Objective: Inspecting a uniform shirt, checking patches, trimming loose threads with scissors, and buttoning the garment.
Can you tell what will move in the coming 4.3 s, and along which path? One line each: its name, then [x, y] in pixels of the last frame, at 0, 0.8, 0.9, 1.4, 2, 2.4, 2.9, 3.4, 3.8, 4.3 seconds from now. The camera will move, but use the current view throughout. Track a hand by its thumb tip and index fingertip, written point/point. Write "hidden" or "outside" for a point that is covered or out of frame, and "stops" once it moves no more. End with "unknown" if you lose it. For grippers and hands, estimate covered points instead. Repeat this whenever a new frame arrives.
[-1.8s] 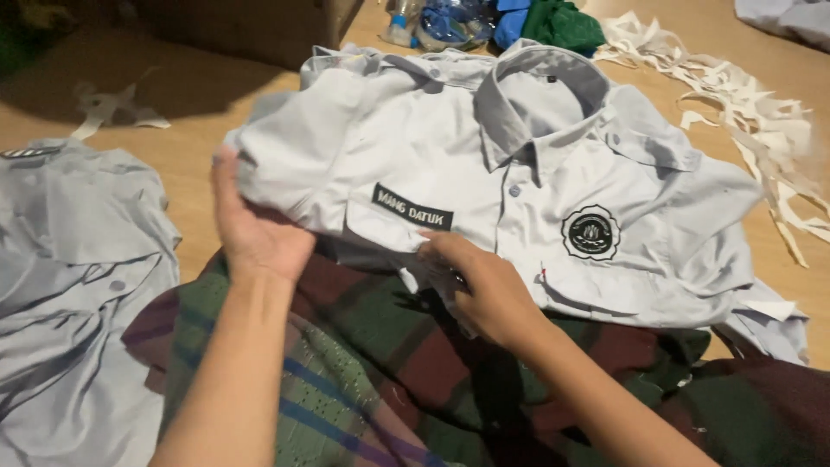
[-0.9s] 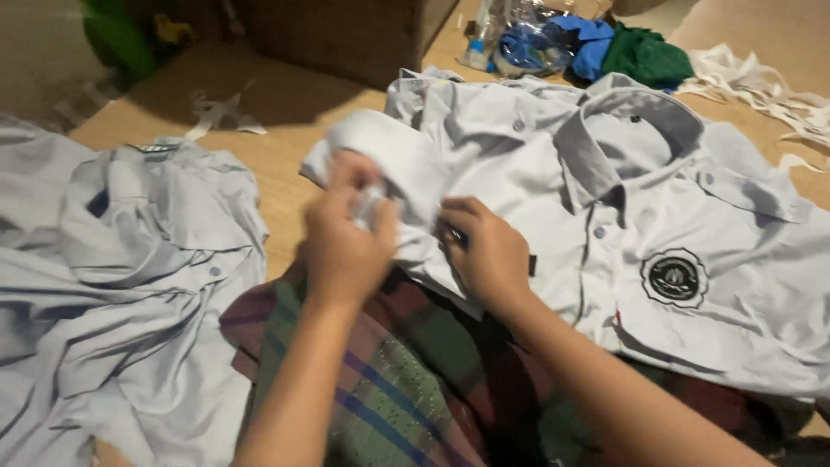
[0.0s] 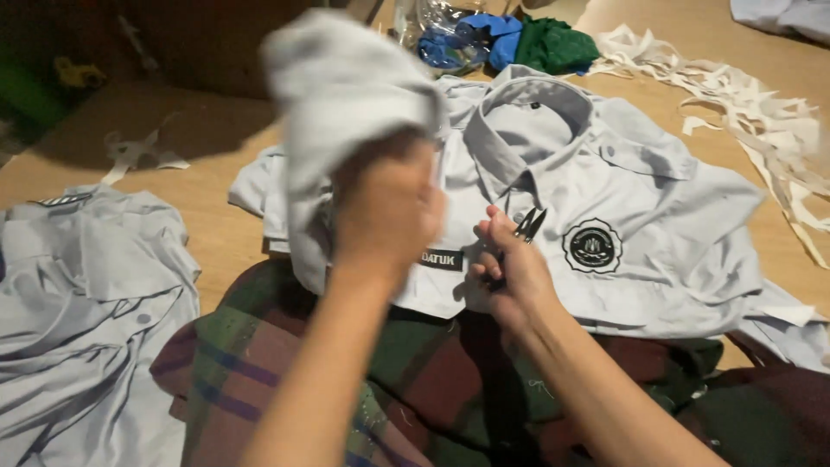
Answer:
pale blue uniform shirt with patches: [499, 198] [533, 194] [526, 200] [527, 198] [523, 203] [516, 206] [511, 206] stops
black thread snips: [524, 231] [621, 254] [634, 279] [691, 296] [742, 288] [775, 299] [708, 288] [695, 295] outside [711, 293]
left hand: [431, 194]/[427, 187] [462, 277]/[458, 239] [409, 261]/[423, 228] [380, 282]/[390, 254] [385, 274]/[384, 260] [469, 269]/[440, 199] [464, 266]/[433, 201] [462, 271]/[432, 203] [450, 268]/[422, 200] [450, 266]/[419, 198]
right hand: [501, 212]/[496, 207] [689, 224]/[636, 233] [684, 239]/[649, 254] [720, 256]/[707, 269] [697, 258]/[707, 265] [739, 281]/[751, 290] [690, 300]/[697, 279] [694, 313]/[677, 274] [822, 298]/outside [687, 305]/[695, 285]

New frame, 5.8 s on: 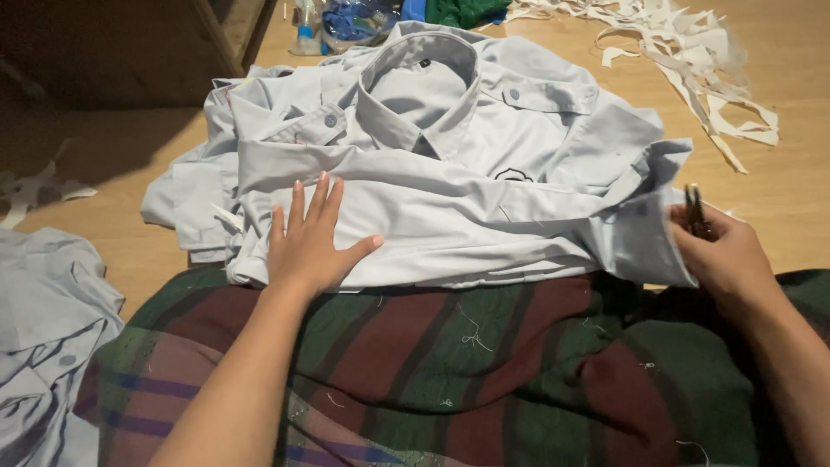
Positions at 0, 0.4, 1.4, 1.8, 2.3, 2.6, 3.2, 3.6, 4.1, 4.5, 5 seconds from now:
pale blue uniform shirt with patches: [434, 179] [432, 180] [433, 171] [434, 176] [437, 168] [446, 163] [434, 167] [429, 169] [430, 169] [410, 169] [428, 178]
black thread snips: [695, 215] [732, 207] [698, 178] [670, 169] [678, 177] [661, 181] [593, 167] [571, 157] [559, 167] [603, 165] [635, 197]
left hand: [378, 244]/[335, 185] [379, 245]/[335, 186] [558, 191]/[545, 165] [590, 168]/[590, 175] [587, 170]/[593, 173] [612, 187]/[620, 182] [558, 139]/[554, 142] [548, 130]/[544, 142] [555, 118]/[549, 139] [505, 136]/[486, 181] [510, 259]/[497, 212]
right hand: [659, 230]/[656, 220] [707, 212]/[701, 222] [676, 201]/[670, 166] [627, 189]/[636, 161] [651, 184]/[647, 185] [646, 182]/[649, 172] [600, 181]/[586, 163] [586, 172]/[575, 154] [574, 179]/[561, 169] [562, 160]/[595, 170] [628, 202]/[628, 202]

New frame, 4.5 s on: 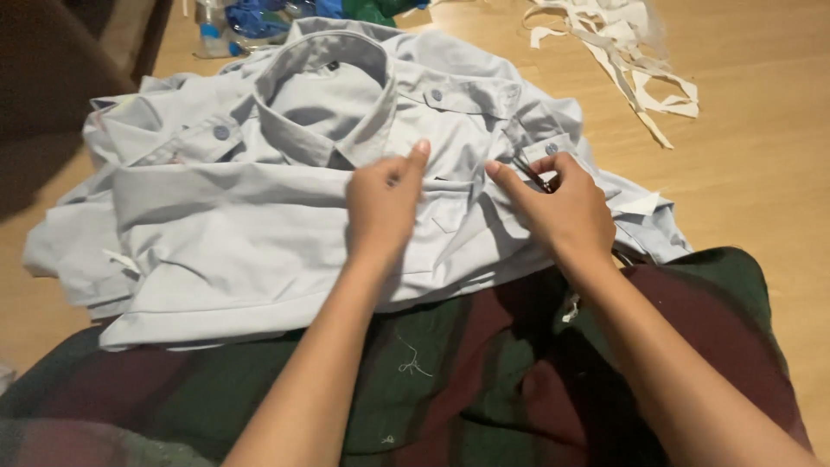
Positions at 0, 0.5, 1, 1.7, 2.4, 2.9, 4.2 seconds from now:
pale blue uniform shirt with patches: [331, 195] [357, 199] [364, 194] [374, 196] [374, 194] [362, 195] [365, 199]
black thread snips: [534, 176] [572, 203] [548, 206] [648, 215] [619, 223] [697, 189] [573, 229]
left hand: [430, 152]/[416, 201] [448, 283]/[432, 232] [446, 299]/[397, 220] [453, 313]/[395, 224] [441, 295]/[403, 225] [433, 255]/[408, 220] [472, 220]/[469, 227]
right hand: [492, 175]/[529, 180] [565, 209]/[565, 208] [542, 205]/[545, 196] [630, 197]/[620, 199] [634, 181]/[638, 194] [649, 193]/[666, 178] [536, 228]/[528, 211]

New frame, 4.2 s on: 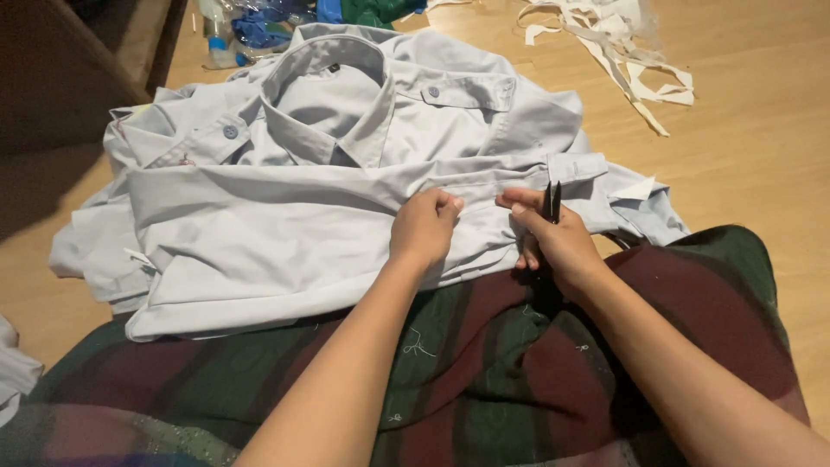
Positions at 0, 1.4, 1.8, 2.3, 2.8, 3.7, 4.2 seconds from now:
black thread snips: [551, 208] [524, 217] [523, 222] [488, 264] [487, 214] [480, 256] [469, 169]
left hand: [456, 207]/[455, 214] [425, 253]/[425, 267] [461, 278]/[449, 271] [394, 293]/[408, 321] [411, 305]/[406, 289] [381, 283]/[377, 270] [347, 303]/[332, 268]
right hand: [516, 209]/[508, 194] [490, 227]/[490, 215] [490, 231]/[487, 219] [472, 277]/[465, 249] [472, 221]/[477, 221] [461, 261]/[475, 265] [448, 190]/[453, 183]

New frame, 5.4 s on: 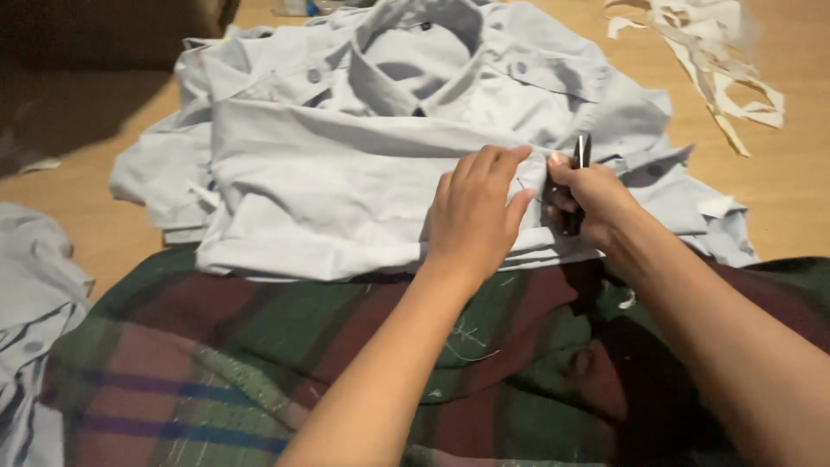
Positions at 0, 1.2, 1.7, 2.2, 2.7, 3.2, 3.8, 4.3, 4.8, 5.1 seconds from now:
pale blue uniform shirt with patches: [418, 145] [416, 163] [432, 164] [433, 157] [430, 160] [425, 163] [427, 166] [430, 164] [427, 163] [413, 178]
black thread snips: [578, 182] [555, 190] [571, 194] [567, 198] [563, 200] [567, 201] [566, 206] [563, 204] [500, 203] [324, 229]
left hand: [526, 197]/[526, 157] [503, 209]/[481, 149] [404, 216]/[331, 151] [325, 141]/[292, 117] [298, 136]/[283, 140] [247, 206]/[256, 219] [274, 170]/[244, 139] [291, 213]/[285, 214] [283, 221]/[277, 221] [275, 227]/[269, 226]
right hand: [553, 162]/[551, 173] [539, 208]/[537, 178] [554, 209]/[573, 162] [549, 213]/[571, 162] [550, 213]/[569, 165] [550, 212]/[570, 167] [550, 218]/[570, 173] [548, 220]/[569, 175] [492, 222]/[478, 160] [339, 245]/[313, 198]

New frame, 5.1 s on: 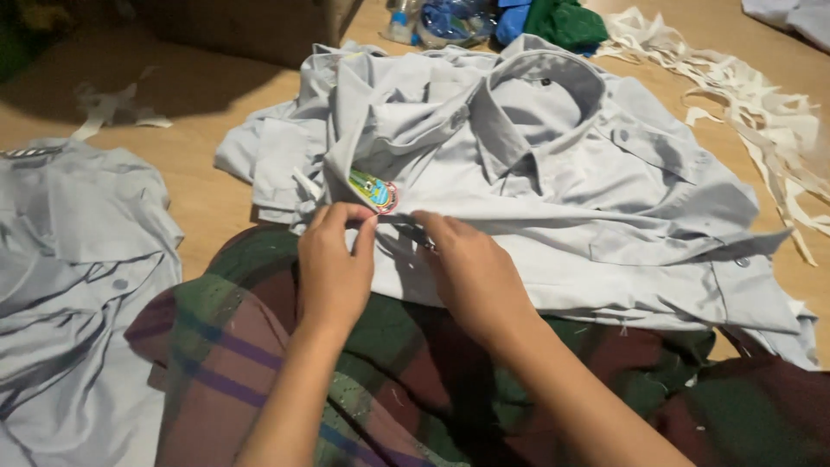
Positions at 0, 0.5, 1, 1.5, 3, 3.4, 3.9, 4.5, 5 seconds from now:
pale blue uniform shirt with patches: [519, 208] [524, 209] [524, 209] [516, 201] [516, 203] [531, 199] [528, 198] [537, 202] [548, 197]
black thread snips: [421, 236] [389, 219] [388, 220] [588, 249] [782, 256] outside [754, 310] [807, 316] [817, 320]
left hand: [374, 223]/[370, 221] [376, 221]/[372, 221] [371, 218]/[368, 220] [388, 236]/[373, 218] [700, 300]/[710, 278] [731, 264]/[705, 264] [715, 284]/[724, 277] [736, 280]/[731, 286] [729, 281]/[721, 285]
right hand: [432, 255]/[418, 205] [413, 234]/[391, 207] [416, 241]/[390, 212] [570, 258]/[584, 229] [737, 237]/[747, 239] [792, 289]/[814, 270] [716, 303]/[724, 292] [749, 297]/[748, 296] [763, 304]/[798, 281]

